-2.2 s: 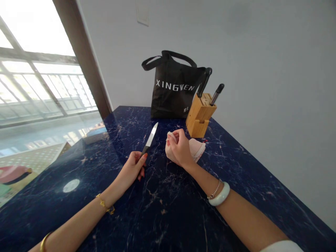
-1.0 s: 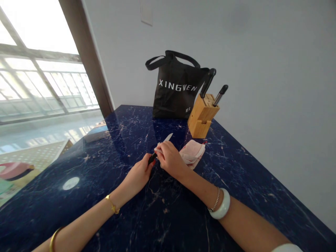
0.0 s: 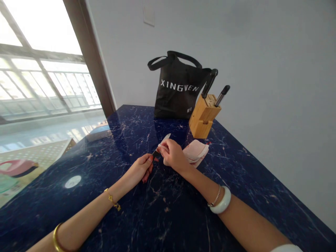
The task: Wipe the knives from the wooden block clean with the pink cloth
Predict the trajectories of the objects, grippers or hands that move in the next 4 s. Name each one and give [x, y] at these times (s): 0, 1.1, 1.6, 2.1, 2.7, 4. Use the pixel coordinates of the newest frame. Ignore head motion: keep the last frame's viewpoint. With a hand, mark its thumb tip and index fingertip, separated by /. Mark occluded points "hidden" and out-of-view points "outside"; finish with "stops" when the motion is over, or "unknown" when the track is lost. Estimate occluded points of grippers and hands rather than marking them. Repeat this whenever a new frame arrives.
small black-handled knife: [158, 150] [147, 148] [146, 143] [143, 142] [147, 142] [152, 140]
pink patterned cloth: [192, 153] [178, 161] [176, 163] [178, 161] [179, 159] [182, 157]
left hand: [155, 156]/[156, 161] [131, 143]/[148, 157] [127, 142]/[150, 145] [135, 144]/[146, 145] [150, 155]/[148, 140] [150, 155]/[151, 142]
right hand: [163, 146]/[163, 147] [142, 158]/[140, 160] [137, 165]/[135, 169] [142, 154]/[141, 157] [150, 146]/[148, 149] [157, 139]/[155, 142]

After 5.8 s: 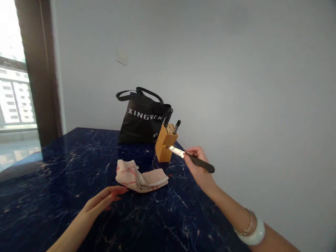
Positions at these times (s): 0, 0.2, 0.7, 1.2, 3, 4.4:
small black-handled knife: [189, 157] [200, 135] [193, 122] [183, 123] [179, 126] [179, 126]
pink patterned cloth: [141, 178] [141, 178] [141, 178] [141, 178] [165, 172] [167, 171]
left hand: [117, 190]/[125, 188] [115, 193]/[121, 192] [116, 200]/[121, 200] [119, 200]/[122, 201] [149, 161]/[149, 162] [156, 176]/[163, 174]
right hand: [185, 155]/[185, 151] [198, 133]/[198, 134] [189, 121]/[190, 122] [179, 121]/[181, 124] [182, 166]/[183, 166] [187, 163]/[188, 166]

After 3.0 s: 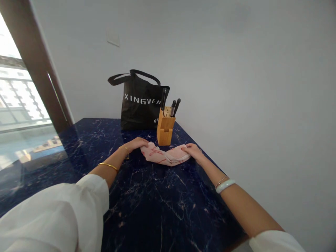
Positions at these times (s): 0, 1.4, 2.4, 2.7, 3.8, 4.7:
pink patterned cloth: [165, 155] [166, 154] [148, 155] [146, 156] [169, 150] [170, 148]
left hand: [148, 146]/[150, 146] [155, 158]/[163, 157] [128, 151]/[130, 149] [133, 154]/[134, 148] [163, 139]/[155, 133] [170, 141]/[163, 139]
right hand: [182, 149]/[184, 149] [187, 146]/[189, 149] [127, 163]/[139, 155] [151, 156]/[152, 154] [179, 158]/[174, 150] [179, 156]/[175, 148]

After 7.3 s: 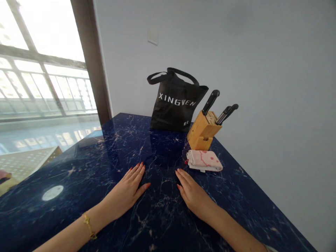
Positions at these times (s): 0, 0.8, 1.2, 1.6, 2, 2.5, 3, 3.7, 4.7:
small black-handled knife: [227, 115] [227, 115] [227, 115] [227, 115] [227, 115] [227, 115] [227, 115] [211, 114] [125, 99]
wooden knife block: [203, 132] [203, 132] [203, 132] [203, 132] [203, 132] [203, 132] [203, 132] [187, 133] [124, 121]
right hand: [179, 186]/[174, 172] [179, 186]/[174, 172] [179, 186]/[175, 172] [180, 186]/[175, 173] [179, 186]/[175, 172] [179, 186]/[175, 172] [205, 150]/[214, 142] [183, 138]/[199, 131] [118, 130]/[138, 118]

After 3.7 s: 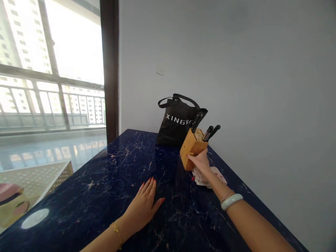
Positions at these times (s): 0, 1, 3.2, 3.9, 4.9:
small black-handled knife: [213, 134] [143, 121] stops
pink patterned cloth: [208, 178] [208, 178] hidden [133, 167] [133, 167]
wooden knife block: [193, 149] [139, 138] stops
right hand: [189, 154]/[202, 147] [134, 147]/[151, 136] unknown

